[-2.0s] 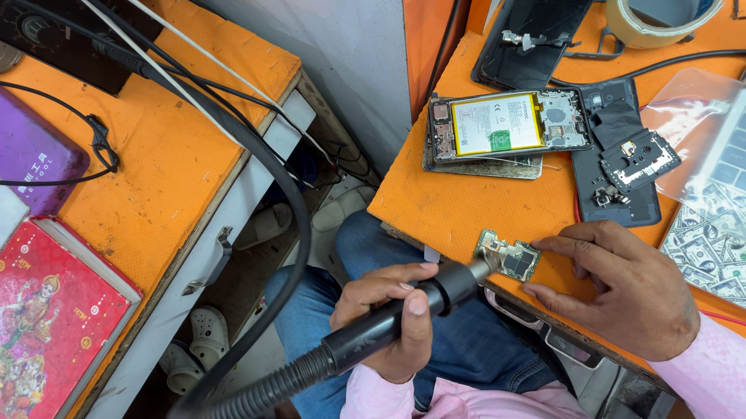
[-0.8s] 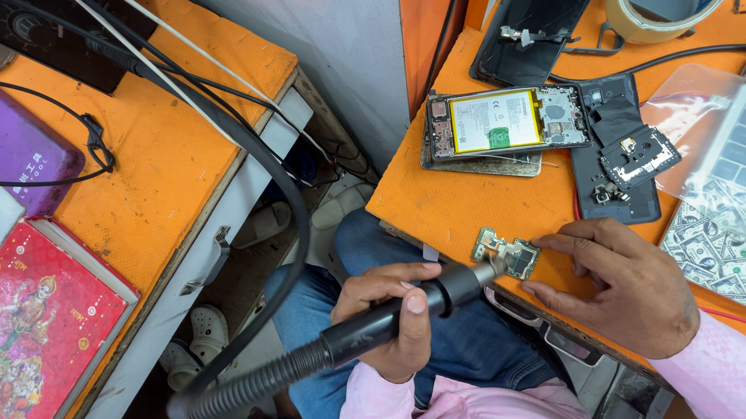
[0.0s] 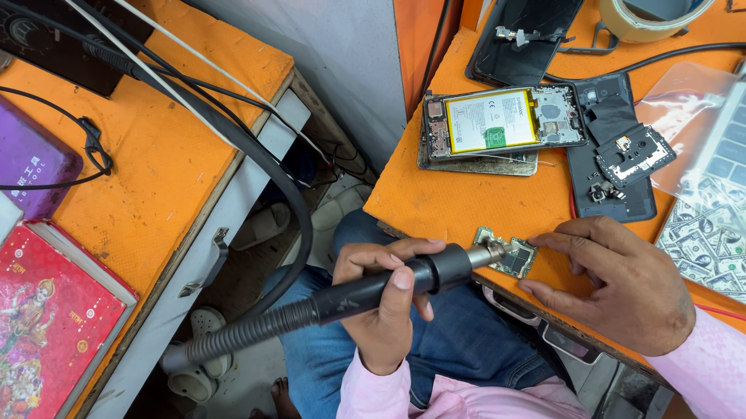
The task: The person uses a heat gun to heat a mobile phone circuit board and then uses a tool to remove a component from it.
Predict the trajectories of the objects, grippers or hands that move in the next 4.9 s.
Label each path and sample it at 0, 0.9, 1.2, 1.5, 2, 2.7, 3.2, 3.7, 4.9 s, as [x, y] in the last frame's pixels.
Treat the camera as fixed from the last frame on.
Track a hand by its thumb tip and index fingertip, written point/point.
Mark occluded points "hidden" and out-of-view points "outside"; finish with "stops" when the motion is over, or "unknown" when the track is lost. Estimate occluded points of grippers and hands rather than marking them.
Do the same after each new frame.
black hot air gun with ribbed hose: [390, 285] [398, 278] [401, 289] [402, 287] [406, 289] [412, 301] [412, 302] [418, 303] [422, 301]
left hand: [409, 266]/[389, 258] [418, 249]/[394, 248] [423, 258]/[398, 257] [425, 260]/[399, 258] [432, 263]/[403, 259] [436, 277]/[405, 272] [436, 279]/[406, 273] [443, 281]/[411, 275] [450, 282]/[424, 271]

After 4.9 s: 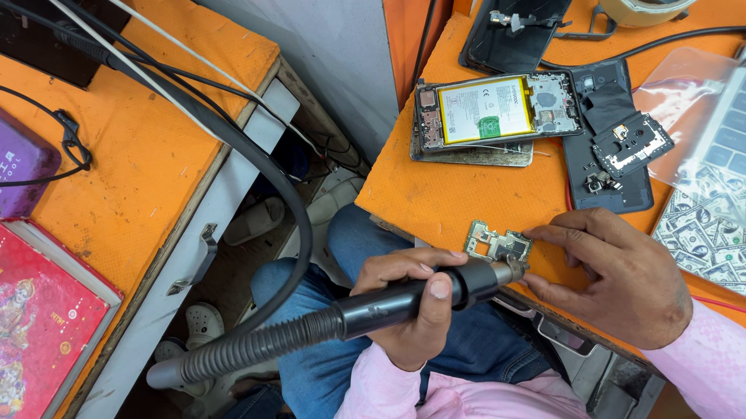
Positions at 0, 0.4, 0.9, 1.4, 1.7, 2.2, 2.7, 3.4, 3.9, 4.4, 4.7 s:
black hot air gun with ribbed hose: [416, 297] [414, 296] [411, 297] [411, 299] [410, 299] [408, 301] stops
left hand: [445, 277]/[417, 265] [443, 276]/[417, 265] [438, 275]/[412, 265] [438, 274]/[411, 267] [436, 276]/[411, 268] [431, 276]/[405, 269] [430, 276]/[402, 269] stops

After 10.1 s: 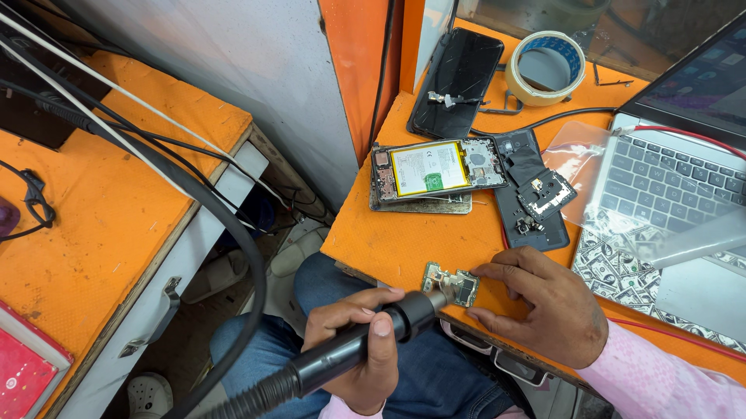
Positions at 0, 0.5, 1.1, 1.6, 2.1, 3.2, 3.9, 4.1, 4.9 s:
left hand: [384, 313]/[361, 309] [389, 315]/[365, 311] [390, 314]/[366, 312] [389, 316]/[365, 313] [388, 317]/[362, 312] [389, 316]/[365, 312] [394, 318]/[368, 313] stops

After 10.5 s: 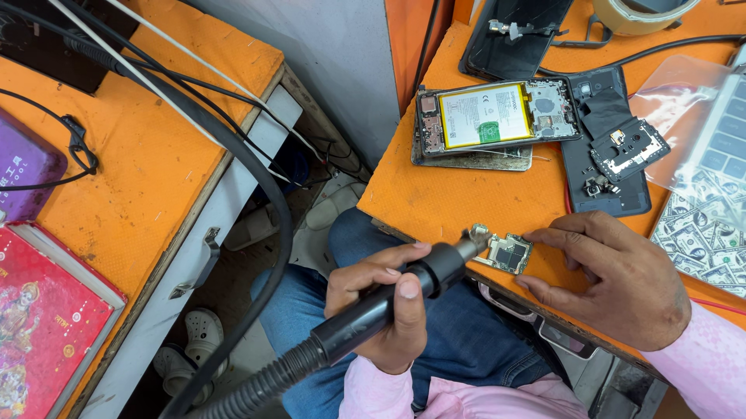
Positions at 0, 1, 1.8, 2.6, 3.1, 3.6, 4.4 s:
black hot air gun with ribbed hose: [390, 300] [395, 302] [397, 308] [399, 309] [404, 307] [407, 303] [415, 299]
left hand: [414, 278]/[386, 273] [420, 280]/[392, 274] [423, 281]/[395, 274] [425, 281]/[399, 275] [429, 284]/[400, 274] [432, 281]/[405, 272] [442, 282]/[416, 271]

